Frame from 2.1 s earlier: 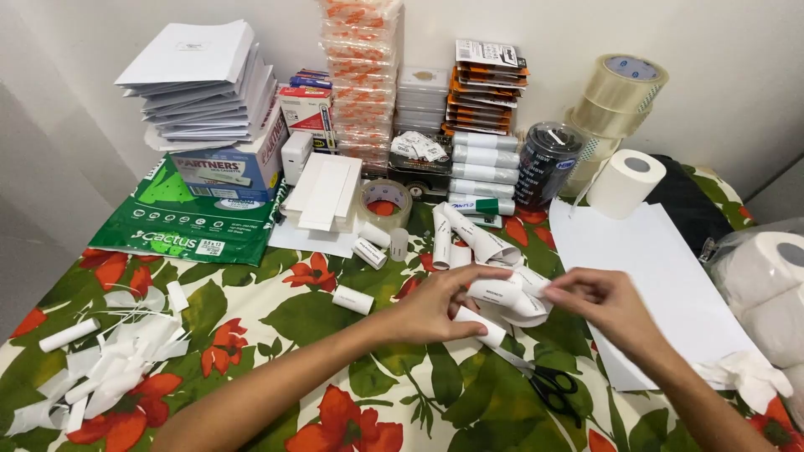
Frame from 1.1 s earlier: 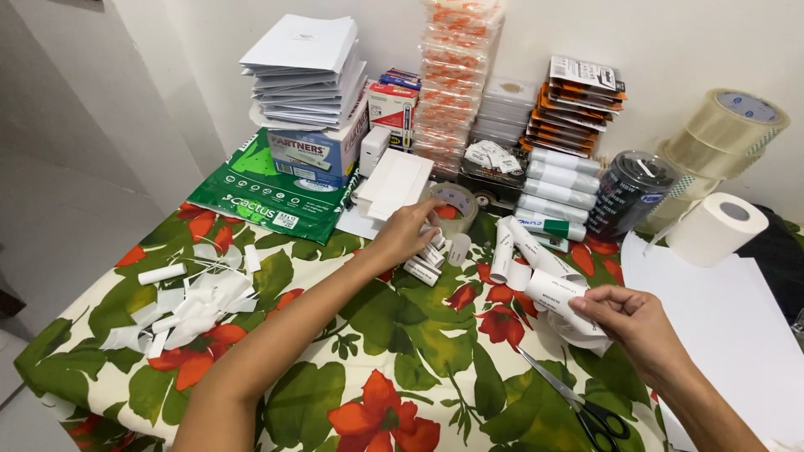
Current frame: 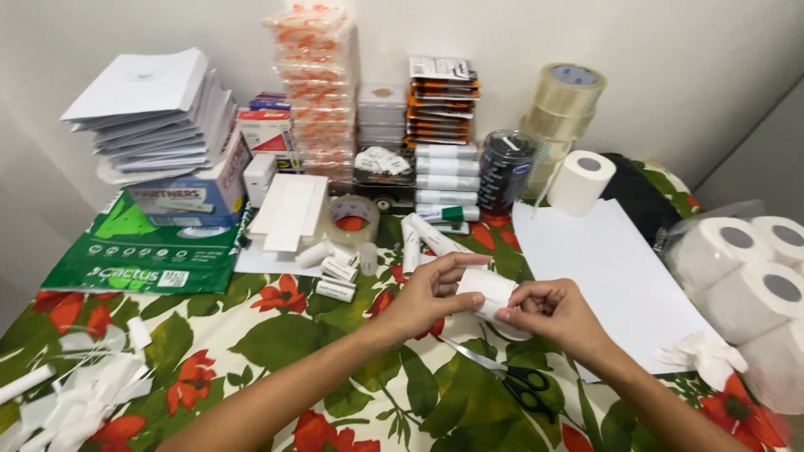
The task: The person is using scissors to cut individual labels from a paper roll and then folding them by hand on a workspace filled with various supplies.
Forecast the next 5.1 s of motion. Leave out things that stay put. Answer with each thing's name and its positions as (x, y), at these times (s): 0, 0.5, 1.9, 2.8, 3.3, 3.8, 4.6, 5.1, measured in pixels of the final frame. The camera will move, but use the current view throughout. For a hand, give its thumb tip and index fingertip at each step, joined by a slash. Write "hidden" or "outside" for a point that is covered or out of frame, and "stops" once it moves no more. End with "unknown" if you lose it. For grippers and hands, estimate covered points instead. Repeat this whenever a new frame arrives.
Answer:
black-handled scissors: (505, 370) (506, 372) (580, 364) (567, 359) (561, 361) (549, 352) (549, 365) (516, 379)
curled strip of printed white labels: (492, 296) (468, 219) (494, 304) (501, 310) (509, 305) (505, 305) (485, 275) (489, 279)
small curled white label: hidden hidden hidden hidden (481, 321) (479, 323) (448, 292) (454, 294)
left hand: (486, 301)/(490, 257) (452, 221)/(453, 182) (478, 329)/(501, 282) (478, 339)/(502, 287) (480, 321)/(495, 290) (477, 321)/(492, 291) (447, 291)/(460, 255) (454, 292)/(465, 254)
right hand: (497, 321)/(501, 315) (536, 408)/(533, 391) (592, 408)/(576, 370) (568, 389)/(559, 360) (565, 392)/(558, 361) (551, 383)/(545, 354) (567, 391)/(550, 366) (556, 397)/(553, 392)

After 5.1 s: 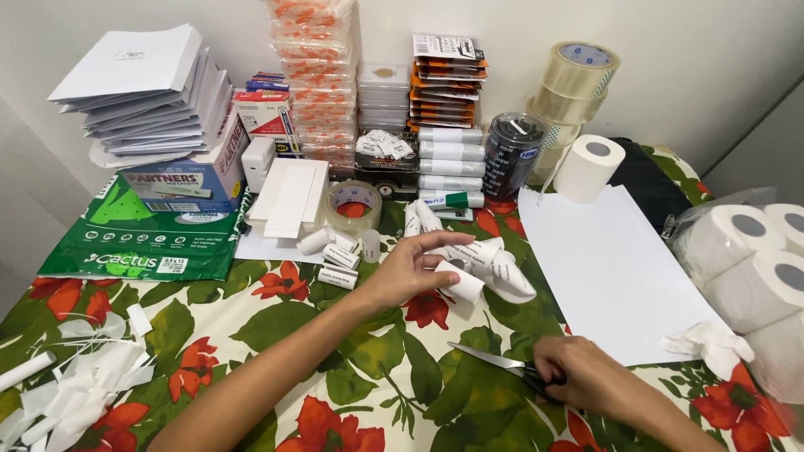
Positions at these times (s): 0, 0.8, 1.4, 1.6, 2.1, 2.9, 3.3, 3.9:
curled strip of printed white labels: (498, 267) (490, 269) (488, 274) (481, 277) (475, 281) (522, 311) (512, 314) (480, 278)
small curled white label: (461, 282) (464, 291) (382, 248) (333, 242) hidden hidden hidden hidden
left hand: (461, 280)/(472, 241) (462, 292)/(474, 246) (378, 245)/(381, 214) (335, 239)/(334, 212) (351, 263)/(362, 227) (517, 319)/(510, 265) (505, 314)/(506, 270) (472, 279)/(486, 249)
right hand: (561, 386)/(559, 381) (501, 287)/(495, 259) (502, 270)/(505, 274) (493, 264)/(489, 265) (477, 265)/(469, 268) (506, 285)/(504, 283) (506, 280)/(501, 260) (539, 397)/(541, 380)

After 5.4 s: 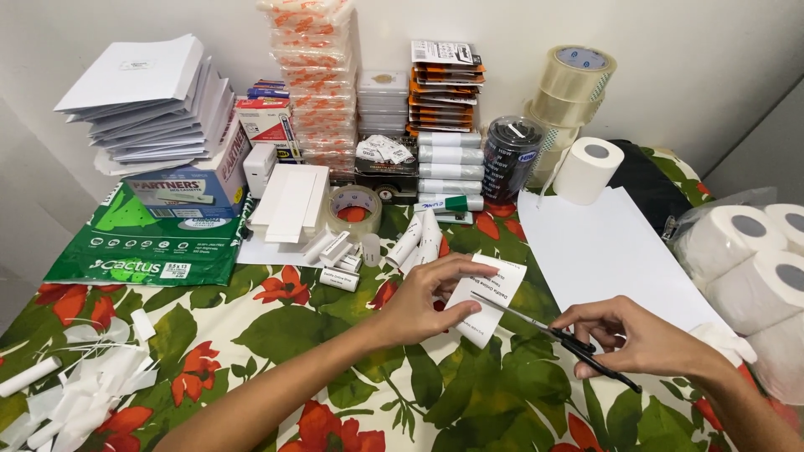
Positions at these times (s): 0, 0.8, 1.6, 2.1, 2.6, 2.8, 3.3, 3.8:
black-handled scissors: (559, 335) (552, 336) (560, 342) (554, 375) (538, 372) stops
curled strip of printed white labels: (485, 296) (495, 283) (507, 281) (524, 288) (528, 291) (525, 292) (511, 275) (452, 279)
small curled white label: hidden (479, 320) (483, 328) (494, 330) (495, 331) (492, 333) (472, 317) (422, 292)
left hand: (480, 304)/(493, 274) (482, 310)/(497, 277) (493, 318)/(508, 281) (508, 325)/(540, 262) (509, 328)/(540, 264) (506, 328)/(535, 265) (482, 312)/(507, 254) (423, 292)/(434, 249)
right hand: (571, 376)/(547, 334) (559, 369)/(541, 336) (568, 379)/(555, 346) (578, 402)/(573, 379) (561, 402)/(556, 393) (534, 347)/(531, 324) (531, 302)/(531, 296) (511, 322)/(511, 319)

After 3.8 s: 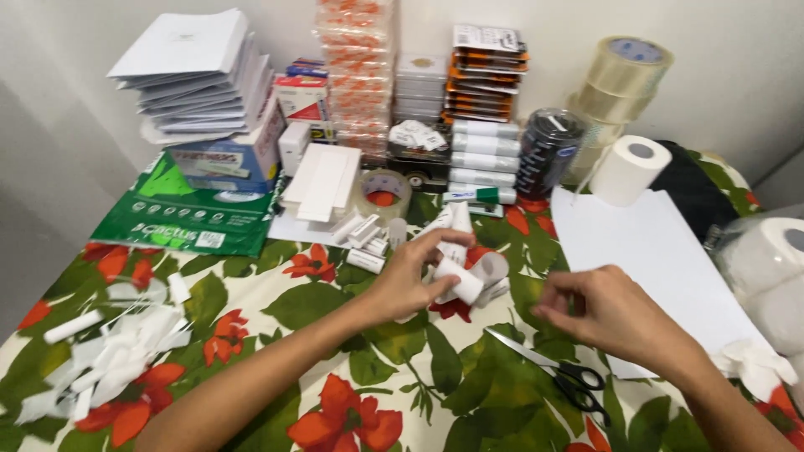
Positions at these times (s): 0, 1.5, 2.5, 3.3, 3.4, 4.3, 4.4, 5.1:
curled strip of printed white labels: (487, 271) (462, 340) (492, 316) (481, 294) (490, 294) (593, 235) (587, 241) (500, 312)
small curled white label: (459, 281) (397, 258) stops
left hand: (457, 282)/(471, 239) (436, 366)/(461, 325) (479, 290)/(479, 290) (466, 257)/(484, 256) (482, 256)/(503, 255) (550, 294)/(526, 212) (572, 325)/(543, 230) (526, 274)/(543, 319)
right hand: (545, 320)/(545, 317) (474, 355)/(473, 337) (511, 335)/(500, 295) (523, 298)/(525, 256) (527, 285)/(529, 268) (617, 250)/(633, 249) (595, 263)/(608, 252) (563, 253)/(501, 229)

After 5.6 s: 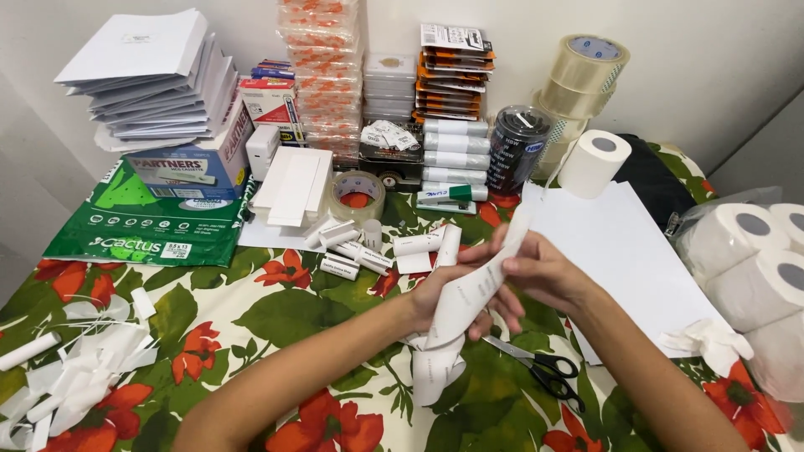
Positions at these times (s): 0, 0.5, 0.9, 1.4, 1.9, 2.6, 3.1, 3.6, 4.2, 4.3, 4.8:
black-handled scissors: (534, 360) (534, 360) (534, 360) (533, 363) (549, 367) (550, 335) (539, 328) (538, 329) (535, 328) (538, 331) (558, 340)
curled strip of printed white labels: (467, 296) (478, 288) (469, 291) (455, 289) (452, 286) (461, 289) (457, 293) (451, 309) (455, 311) (455, 313) (447, 326)
small curled white label: hidden hidden hidden hidden hidden hidden hidden (475, 256) (486, 254) (487, 254) (514, 248)
left hand: (484, 270)/(522, 306) (489, 285)/(475, 238) (484, 288)/(490, 254) (468, 285)/(486, 258) (462, 290)/(481, 251) (468, 298)/(483, 251) (469, 300)/(484, 254) (470, 300)/(486, 253) (476, 305)/(492, 258) (479, 308)/(492, 256) (471, 269)/(521, 258)
right hand: (506, 267)/(491, 252) (486, 267)/(507, 205) (501, 260)/(512, 225) (546, 378)/(541, 361) (582, 392)/(559, 361) (553, 360)/(532, 329) (544, 359)/(526, 323) (542, 359)/(527, 329) (537, 355)/(525, 328) (540, 359)/(529, 333) (571, 361)/(577, 358)

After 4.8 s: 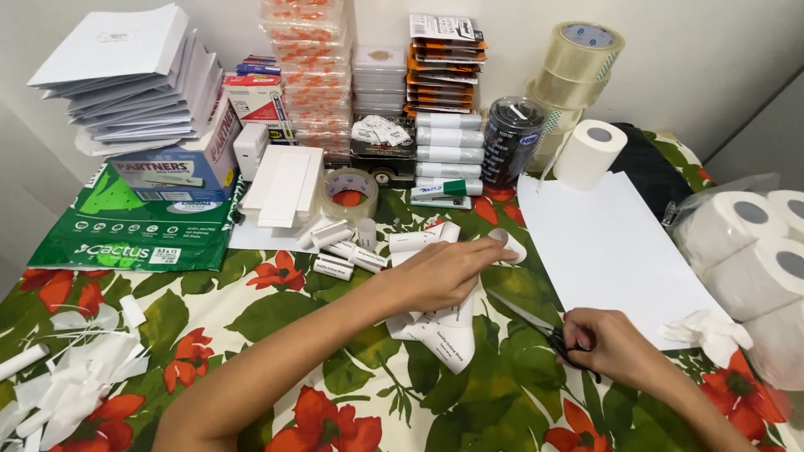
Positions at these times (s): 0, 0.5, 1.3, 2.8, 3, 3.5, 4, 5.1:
black-handled scissors: (555, 335) (538, 334) (548, 345) (548, 345) (548, 345) (548, 345) (548, 345) (545, 334)
curled strip of printed white labels: (445, 329) (445, 329) (433, 315) (473, 333) (481, 332) (487, 331) (495, 330) (458, 282)
small curled white label: (507, 246) (485, 225) (332, 224) (335, 233) stops
left hand: (465, 268)/(515, 255) (475, 256)/(498, 232) (321, 219)/(324, 194) (497, 326)/(496, 280) (485, 319)/(488, 294) (475, 317)/(460, 316) (481, 342)/(512, 304) (460, 289)/(480, 248)
right hand: (569, 356)/(575, 353) (523, 320)/(521, 321) (469, 313)/(467, 313) (494, 305)/(493, 304) (491, 310)/(489, 309) (518, 321)/(511, 314) (510, 308)/(502, 308) (568, 360)/(560, 341)

